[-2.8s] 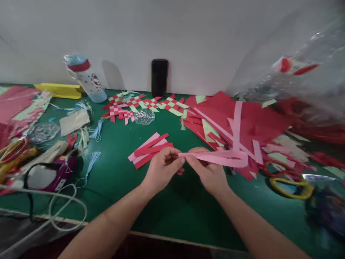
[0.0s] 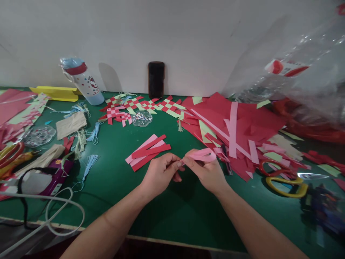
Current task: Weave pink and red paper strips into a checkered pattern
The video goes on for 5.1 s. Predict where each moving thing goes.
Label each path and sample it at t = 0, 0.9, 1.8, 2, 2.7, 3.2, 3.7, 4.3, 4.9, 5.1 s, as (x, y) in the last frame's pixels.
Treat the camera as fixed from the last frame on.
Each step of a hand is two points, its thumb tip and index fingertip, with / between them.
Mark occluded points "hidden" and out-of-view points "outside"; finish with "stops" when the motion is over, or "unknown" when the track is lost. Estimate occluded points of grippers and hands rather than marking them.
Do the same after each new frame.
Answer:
folded pink paper strip: (199, 155) (191, 156) (192, 154) (193, 151) (191, 154) (191, 150) (198, 167) (199, 147) (195, 147) (198, 146)
left hand: (184, 160)/(182, 166) (181, 161)/(181, 167) (181, 161)/(181, 166) (182, 159)/(180, 165) (181, 161)/(181, 166) (183, 159)/(180, 164) (187, 173)/(184, 178) (189, 169)/(186, 162) (186, 165)/(182, 164) (186, 170)/(183, 164)
right hand: (183, 157)/(185, 165) (202, 144)/(202, 151) (207, 143)/(204, 147) (187, 158)/(185, 153) (203, 143)/(203, 148) (211, 141)/(200, 145) (190, 173)/(189, 174) (195, 148)/(196, 152) (185, 158)/(185, 158) (188, 154)/(188, 156)

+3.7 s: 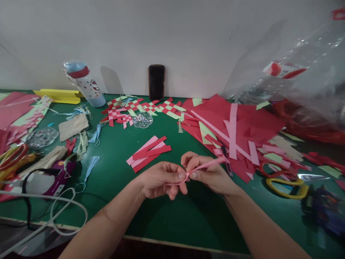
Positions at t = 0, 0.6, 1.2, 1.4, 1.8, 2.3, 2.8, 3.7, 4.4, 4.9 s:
folded pink paper strip: (198, 168) (199, 149) (195, 148) (198, 147) (198, 147) (197, 147) (197, 147) (200, 147) (199, 154) (200, 155)
left hand: (188, 174)/(185, 180) (189, 170)/(186, 163) (187, 167)/(183, 165) (187, 171)/(183, 165) (187, 165)/(182, 165) (183, 164)/(182, 166) (183, 165)/(182, 166) (188, 163)/(183, 168) (187, 168)/(184, 172) (187, 169)/(184, 173)
right hand: (190, 174)/(189, 175) (195, 150)/(197, 153) (185, 159)/(185, 159) (188, 155)/(188, 157) (187, 156)/(187, 158) (186, 157)/(186, 158) (185, 157)/(185, 158) (188, 154)/(189, 156) (214, 138)/(217, 143) (217, 137)/(218, 143)

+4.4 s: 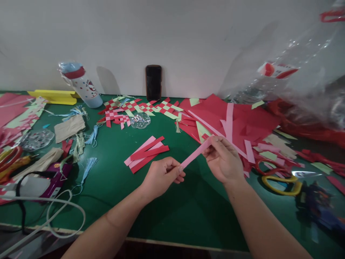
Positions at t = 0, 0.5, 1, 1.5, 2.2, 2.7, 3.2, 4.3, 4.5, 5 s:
folded pink paper strip: (196, 153) (197, 154) (197, 148) (196, 152) (195, 154) (193, 147) (182, 161) (172, 187) (173, 185) (171, 185)
left hand: (184, 168)/(182, 172) (184, 168)/(181, 172) (184, 165)/(180, 168) (180, 167)/(180, 171) (180, 168)/(180, 171) (180, 162)/(179, 167) (182, 160)/(181, 161) (186, 167)/(181, 175) (185, 164)/(182, 174) (183, 164)/(182, 172)
right hand: (210, 137)/(213, 142) (213, 137)/(215, 142) (184, 161)/(182, 155) (199, 144)/(201, 145) (211, 139)/(212, 138) (187, 152)/(185, 155) (177, 167)/(181, 174) (180, 158)/(182, 163) (181, 158)/(183, 163) (183, 155)/(183, 161)

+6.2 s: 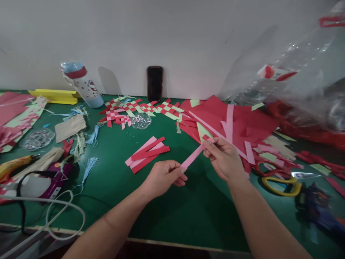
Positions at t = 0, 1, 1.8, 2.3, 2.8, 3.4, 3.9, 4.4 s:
folded pink paper strip: (194, 156) (194, 156) (196, 152) (193, 155) (195, 156) (199, 149) (190, 156) (186, 158)
left hand: (187, 168)/(184, 174) (182, 168)/(183, 172) (188, 165)/(183, 171) (186, 168)/(183, 172) (185, 169)/(182, 173) (188, 166)/(183, 170) (186, 167)/(185, 166) (187, 168)/(181, 171)
right hand: (205, 141)/(207, 146) (204, 142)/(206, 147) (183, 159)/(184, 161) (202, 143)/(203, 147) (207, 138)/(202, 145) (191, 152)/(193, 156) (182, 163)/(185, 165) (180, 163)/(182, 166)

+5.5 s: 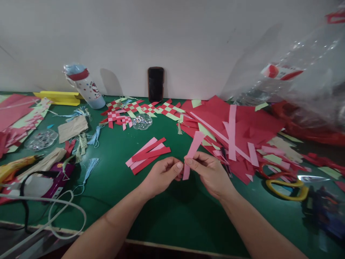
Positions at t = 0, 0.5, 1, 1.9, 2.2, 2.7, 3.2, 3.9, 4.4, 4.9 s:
folded pink paper strip: (191, 153) (208, 171) (175, 193) (183, 178) (189, 169) (184, 163) (195, 153) (183, 157) (173, 149) (171, 149)
left hand: (186, 164)/(183, 171) (184, 161)/(187, 177) (179, 158)/(176, 166) (186, 172)/(182, 179) (188, 176)/(181, 184) (185, 169)/(179, 176) (185, 165)/(184, 167) (185, 167)/(179, 171) (177, 158)/(172, 165) (176, 157)/(170, 164)
right hand: (186, 160)/(186, 162) (195, 160)/(192, 160) (183, 173)/(173, 176) (192, 152)/(193, 159) (200, 147)/(201, 153) (183, 159)/(188, 167) (194, 150)/(199, 159) (189, 154)/(188, 160) (221, 157)/(227, 153) (228, 139)/(227, 140)

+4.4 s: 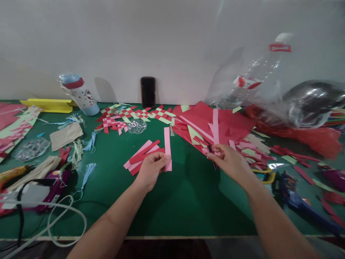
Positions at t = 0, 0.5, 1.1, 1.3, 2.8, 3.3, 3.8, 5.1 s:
folded pink paper strip: (168, 148) (166, 148) (167, 148) (166, 148) (172, 150) (161, 143) (143, 134) (145, 134)
red and yellow handled scissors: (266, 171) (266, 171) (266, 171) (266, 171) hidden hidden hidden (180, 164)
left hand: (171, 155)/(167, 162) (171, 154)/(165, 162) (171, 154)/(165, 162) (170, 155)/(165, 162) (178, 161)/(172, 165) (166, 152)/(164, 156) (154, 142)/(152, 147) (156, 143)/(154, 147)
right hand: (208, 153)/(212, 149) (213, 137)/(212, 138) (196, 175)/(194, 173) (207, 177)/(204, 175) unknown

